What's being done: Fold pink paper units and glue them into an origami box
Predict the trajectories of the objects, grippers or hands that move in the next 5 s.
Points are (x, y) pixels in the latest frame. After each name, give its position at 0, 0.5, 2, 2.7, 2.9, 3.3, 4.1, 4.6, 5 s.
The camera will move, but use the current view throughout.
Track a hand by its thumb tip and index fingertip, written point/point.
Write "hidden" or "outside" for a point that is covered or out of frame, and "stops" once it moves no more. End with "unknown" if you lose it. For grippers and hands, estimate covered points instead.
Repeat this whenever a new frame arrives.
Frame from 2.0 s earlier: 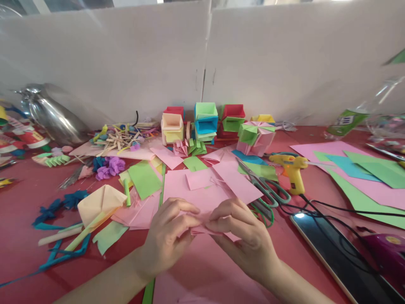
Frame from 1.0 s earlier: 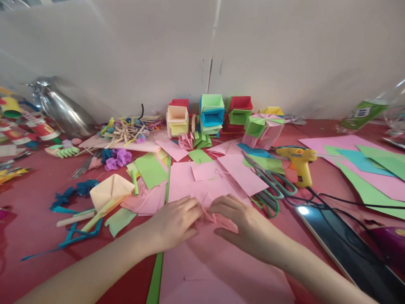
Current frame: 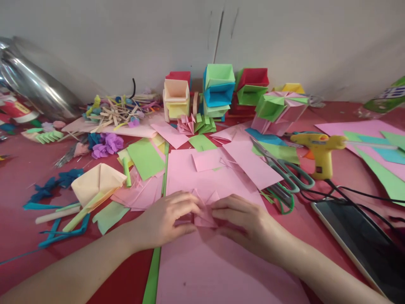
left hand: (199, 228)/(205, 220) (200, 222)/(202, 227) (208, 231)/(207, 221) (203, 227)/(205, 227) (202, 226)/(202, 228) (200, 224)/(199, 226) (196, 214)/(195, 218) (195, 212)/(197, 209) (195, 212)/(204, 203)
right hand: (218, 227)/(209, 221) (218, 223)/(208, 220) (219, 225)/(213, 227) (222, 228)/(214, 229) (220, 224)/(218, 230) (220, 223)/(212, 224) (215, 214)/(219, 220) (217, 212)/(218, 219) (216, 211)/(209, 204)

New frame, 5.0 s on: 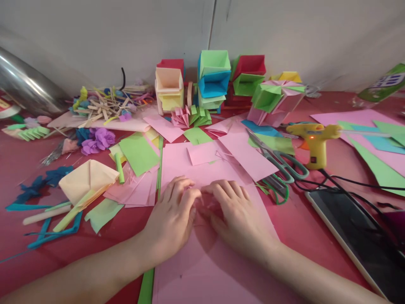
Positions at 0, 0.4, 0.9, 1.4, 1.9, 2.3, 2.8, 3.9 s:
folded pink paper unit: (202, 208) (201, 208) (197, 211) (203, 219) (202, 241) (204, 237) (200, 223) (208, 194)
left hand: (191, 206)/(200, 197) (189, 208)/(197, 206) (200, 250)/(203, 212) (203, 218)/(206, 223) (202, 217)/(211, 227) (204, 222)/(214, 225) (205, 226)/(206, 228) (200, 224)/(189, 207)
right hand: (212, 204)/(204, 197) (214, 204)/(207, 205) (213, 222)/(207, 222) (211, 225)/(208, 215) (225, 229)/(198, 228) (227, 241)/(204, 228) (214, 230)/(203, 227) (227, 206)/(219, 211)

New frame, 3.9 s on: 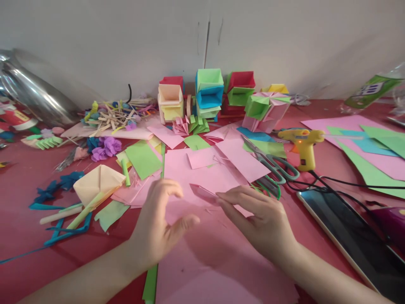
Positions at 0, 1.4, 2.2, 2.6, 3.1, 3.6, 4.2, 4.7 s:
folded pink paper unit: (205, 192) (197, 197) (195, 184) (189, 147) (186, 146) (188, 147) (192, 150) (200, 156)
gray-green handled scissors: (271, 165) (271, 165) (291, 133) (236, 202) (222, 204) stops
left hand: (198, 217)/(188, 203) (187, 191)/(185, 212) (186, 184)/(188, 197) (182, 150)/(184, 164) (174, 152)/(180, 165) (177, 153)/(183, 166) (182, 156)/(187, 169) (187, 161)/(194, 174)
right hand: (222, 202)/(215, 207) (242, 180)/(233, 171) (280, 156)/(298, 127) (231, 241)/(230, 184) (228, 225)/(218, 193) (224, 222)/(215, 198) (217, 220)/(217, 197) (216, 221)/(217, 200)

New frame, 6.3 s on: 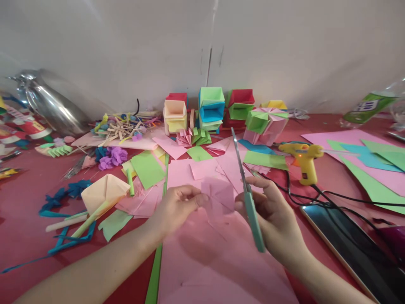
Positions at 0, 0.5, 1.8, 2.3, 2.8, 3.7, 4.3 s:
folded pink paper unit: (217, 198) (184, 157) (194, 162) (200, 169) (205, 171) stops
gray-green handled scissors: (248, 194) (225, 219) (224, 221) (225, 224) (225, 223) stops
left hand: (208, 194)/(203, 204) (180, 163)/(178, 171) (187, 171)/(186, 179) (194, 178)/(194, 188) (198, 182)/(199, 192) (194, 179)/(196, 190) (199, 183)/(199, 194)
right hand: (237, 203)/(244, 185) (219, 237)/(221, 219) (216, 235)/(219, 223) (214, 238)/(221, 226) (214, 237)/(223, 225) (218, 234)/(224, 220) (218, 233)/(224, 221)

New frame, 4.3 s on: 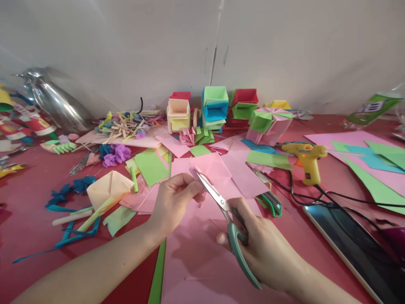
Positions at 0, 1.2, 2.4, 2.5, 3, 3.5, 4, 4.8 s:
folded pink paper unit: (210, 171) (206, 175) (225, 220) (222, 211) (217, 202) (217, 204) (214, 201) (218, 207)
gray-green handled scissors: (230, 217) (249, 187) stops
left hand: (204, 180)/(204, 191) (201, 179)/(197, 192) (222, 215)/(214, 223) (219, 212)/(213, 207) (225, 215)/(223, 215) (216, 214)/(215, 220) (214, 207)/(213, 178) (214, 209)/(228, 192)
right hand: (222, 230)/(227, 219) (241, 198)/(246, 182) (231, 210)/(226, 218) (236, 205)/(229, 209) (225, 236)/(226, 222) (227, 219)/(231, 217) (229, 213)/(224, 205) (228, 217)/(218, 200)

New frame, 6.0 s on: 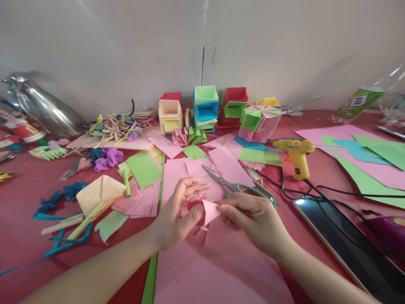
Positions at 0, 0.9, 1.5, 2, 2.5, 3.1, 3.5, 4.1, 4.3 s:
folded pink paper unit: (205, 212) (207, 202) (208, 204) (207, 199) (210, 201) (210, 203) (211, 200) (208, 203) (207, 205)
left hand: (203, 207)/(200, 183) (201, 206)/(211, 210) (206, 213)/(214, 202) (201, 201)/(206, 198) (203, 205)/(211, 199) (203, 207)/(208, 206) (201, 206)/(208, 207) (204, 207)/(201, 200) (206, 207)/(211, 200)
right hand: (218, 204)/(218, 216) (221, 198)/(214, 199) (220, 201)/(218, 208) (222, 208)/(214, 206) (227, 200)/(220, 203) (230, 198)/(223, 206) (222, 202)/(220, 201) (222, 204)/(222, 212) (219, 206)/(218, 212)

